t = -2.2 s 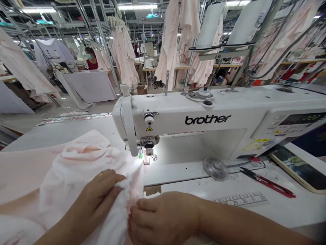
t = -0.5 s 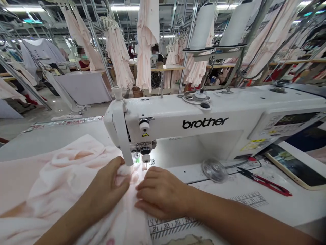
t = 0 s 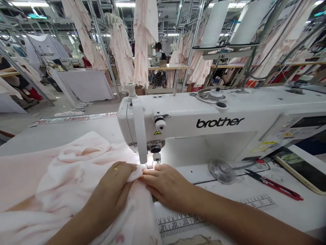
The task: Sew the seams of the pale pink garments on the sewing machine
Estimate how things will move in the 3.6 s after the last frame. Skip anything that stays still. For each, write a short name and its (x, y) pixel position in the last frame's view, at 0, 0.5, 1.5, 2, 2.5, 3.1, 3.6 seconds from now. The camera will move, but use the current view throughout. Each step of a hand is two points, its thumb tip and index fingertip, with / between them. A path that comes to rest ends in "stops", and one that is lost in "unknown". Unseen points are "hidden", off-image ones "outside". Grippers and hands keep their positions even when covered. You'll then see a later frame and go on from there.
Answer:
pale pink garment: (76, 177) (76, 176) (83, 174) (82, 174) (76, 177) (82, 177) (78, 178)
left hand: (128, 176)/(138, 173) (138, 175)/(129, 184) (134, 184)/(139, 176) (134, 191)/(145, 193) (134, 174)/(145, 176) (130, 180)/(141, 182) (134, 183)/(148, 180)
right hand: (146, 185)/(140, 184) (149, 194)/(147, 190) (155, 198)/(149, 193) (153, 210)/(158, 202) (151, 191)/(155, 188) (153, 198)/(153, 194) (154, 198)/(155, 195)

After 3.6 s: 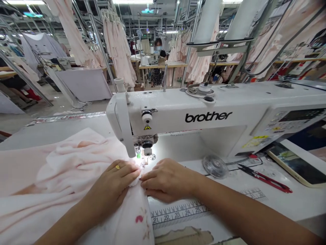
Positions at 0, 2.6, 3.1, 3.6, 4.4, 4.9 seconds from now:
pale pink garment: (71, 174) (54, 180) (46, 197) (39, 225) (42, 225) (27, 224)
left hand: (128, 178)/(142, 176) (105, 180)/(119, 165) outside/(66, 241) outside unknown

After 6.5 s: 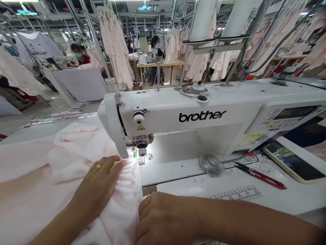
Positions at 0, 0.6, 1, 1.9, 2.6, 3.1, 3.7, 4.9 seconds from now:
pale pink garment: (66, 178) (64, 173) (68, 171) (67, 170) (60, 177) (64, 176) (69, 163) (72, 174)
left hand: (115, 171)/(124, 166) (120, 168)/(137, 163) (123, 176)/(137, 171) (125, 158)/(126, 162) (116, 172)/(111, 179) (115, 173)/(134, 165) (121, 157)/(130, 159) (131, 170)/(122, 177)
right hand: outside (144, 240)/(144, 237) (139, 227)/(145, 227) (136, 194)/(142, 198) (136, 194)/(137, 193) (137, 186)/(140, 191) (137, 169)/(136, 172) (146, 180)/(140, 183)

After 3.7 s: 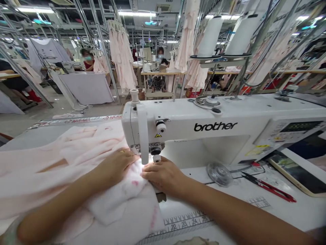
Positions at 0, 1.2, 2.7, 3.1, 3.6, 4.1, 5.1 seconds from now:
pale pink garment: (81, 167) (86, 178) (84, 178) (85, 172) (86, 167) (80, 167) (75, 168)
left hand: (130, 162)/(138, 165) (141, 176)/(132, 183) (133, 185)/(148, 183) (134, 175)/(146, 173) (132, 171)/(145, 170) (139, 175)/(144, 174) (124, 188)/(141, 183)
right hand: (146, 176)/(144, 179) (155, 187)/(149, 190) (150, 182)/(146, 179) (151, 175)/(149, 170) (151, 178)/(150, 173) (149, 198)/(148, 194) (151, 209)/(147, 203)

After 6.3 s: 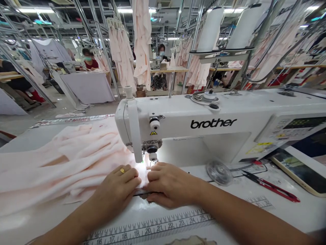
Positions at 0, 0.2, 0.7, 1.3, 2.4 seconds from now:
pale pink garment: (75, 163) (75, 163) (74, 162) (74, 162) (69, 160)
left hand: (134, 182)/(138, 188) (136, 180)/(137, 187) (137, 179)/(140, 183) (136, 182)/(143, 183) (126, 174)/(142, 162)
right hand: (147, 202)/(147, 194) (146, 202)/(147, 191) (148, 195)/(147, 187) (147, 188)/(146, 183) (145, 178)/(146, 169)

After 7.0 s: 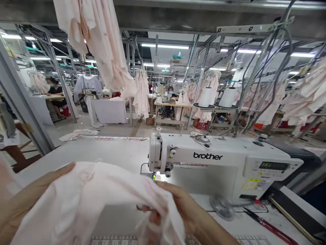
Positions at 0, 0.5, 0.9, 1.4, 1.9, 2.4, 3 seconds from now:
pale pink garment: (99, 191) (80, 200) (88, 195) (122, 191) (123, 197) (116, 185) (122, 179)
right hand: (161, 184)/(145, 191) (127, 211)/(123, 192) (142, 198)/(131, 186) (142, 221)/(144, 221) (144, 218)/(140, 204) (147, 217)/(143, 212) (154, 207)/(158, 197)

